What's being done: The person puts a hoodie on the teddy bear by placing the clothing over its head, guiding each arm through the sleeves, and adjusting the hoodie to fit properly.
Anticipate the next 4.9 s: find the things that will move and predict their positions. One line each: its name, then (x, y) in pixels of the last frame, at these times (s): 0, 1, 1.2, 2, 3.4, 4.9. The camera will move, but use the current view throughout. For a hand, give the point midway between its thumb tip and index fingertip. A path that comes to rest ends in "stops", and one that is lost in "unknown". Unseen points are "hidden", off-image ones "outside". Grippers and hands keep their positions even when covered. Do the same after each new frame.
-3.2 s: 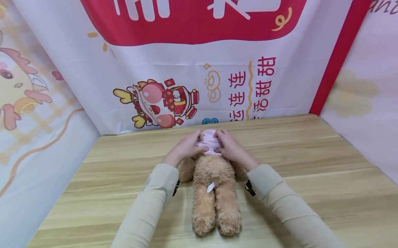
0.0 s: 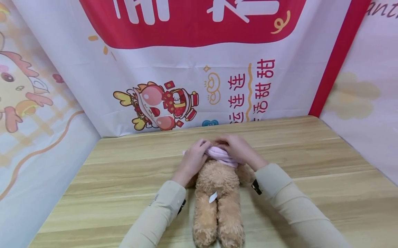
brown teddy bear: (218, 182) (223, 181) (223, 181) (224, 173) (216, 166) (214, 167)
small pink hoodie: (220, 155) (220, 154) (221, 154) (224, 148) (209, 138) (211, 142)
left hand: (208, 149) (207, 151) (208, 149) (209, 146) (206, 144) (207, 158)
right hand: (213, 143) (215, 138) (209, 141) (221, 133) (216, 144) (221, 158)

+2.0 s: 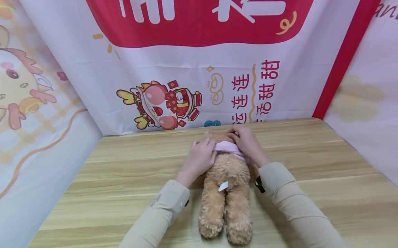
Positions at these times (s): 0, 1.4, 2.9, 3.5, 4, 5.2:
brown teddy bear: (227, 174) (219, 167) (217, 168) (211, 163) (210, 160) (216, 163)
small pink hoodie: (227, 149) (212, 139) (214, 143) (211, 144) (210, 140) (215, 143)
left hand: (212, 146) (209, 144) (210, 159) (199, 155) (198, 151) (211, 157)
right hand: (224, 134) (219, 145) (224, 159) (222, 160) (224, 158) (227, 154)

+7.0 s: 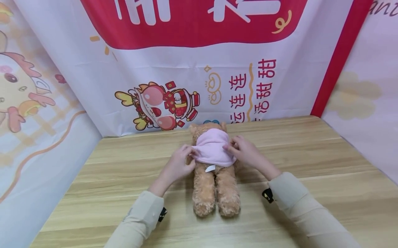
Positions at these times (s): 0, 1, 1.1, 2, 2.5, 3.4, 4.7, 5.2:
brown teddy bear: (214, 163) (216, 165) (216, 165) (217, 165) (217, 164) (216, 165) (209, 164) (222, 162)
small pink hoodie: (213, 148) (216, 151) (216, 151) (216, 150) (217, 151) (218, 149) (210, 143) (213, 140)
left hand: (194, 158) (197, 157) (196, 159) (198, 149) (203, 150) (206, 152) (201, 147) (207, 152)
right hand: (223, 148) (216, 132) (219, 131) (220, 147) (220, 152) (231, 161) (223, 148) (227, 140)

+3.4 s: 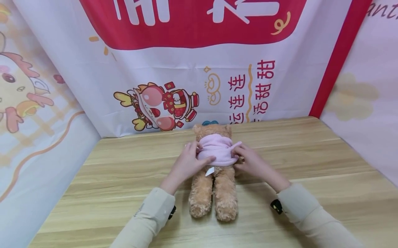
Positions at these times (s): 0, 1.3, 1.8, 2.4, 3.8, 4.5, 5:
small pink hoodie: (217, 150) (209, 144) (213, 141) (210, 137) (211, 141) (214, 144) (214, 147)
left hand: (205, 153) (200, 148) (206, 153) (202, 153) (195, 148) (199, 154) (199, 157)
right hand: (231, 161) (222, 149) (227, 141) (221, 143) (229, 153) (231, 156) (233, 158)

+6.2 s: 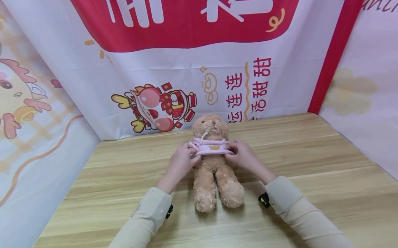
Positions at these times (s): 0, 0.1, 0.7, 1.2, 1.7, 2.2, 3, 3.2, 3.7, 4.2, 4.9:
left hand: (197, 155) (196, 156) (189, 155) (190, 157) (193, 154) (212, 151) (209, 156) (209, 156) (208, 157) (210, 158) (213, 162)
right hand: (224, 154) (224, 154) (223, 152) (222, 152) (222, 154) (230, 146) (227, 148) (228, 151) (225, 152) (228, 155) (223, 151)

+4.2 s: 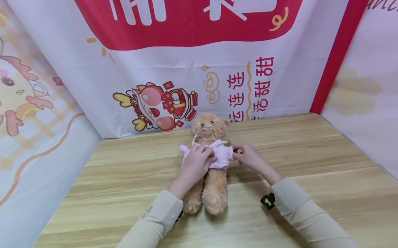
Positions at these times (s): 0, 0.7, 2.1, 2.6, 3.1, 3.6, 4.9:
right hand: (229, 155) (224, 150) (228, 147) (226, 151) (230, 147) (221, 151) (234, 147)

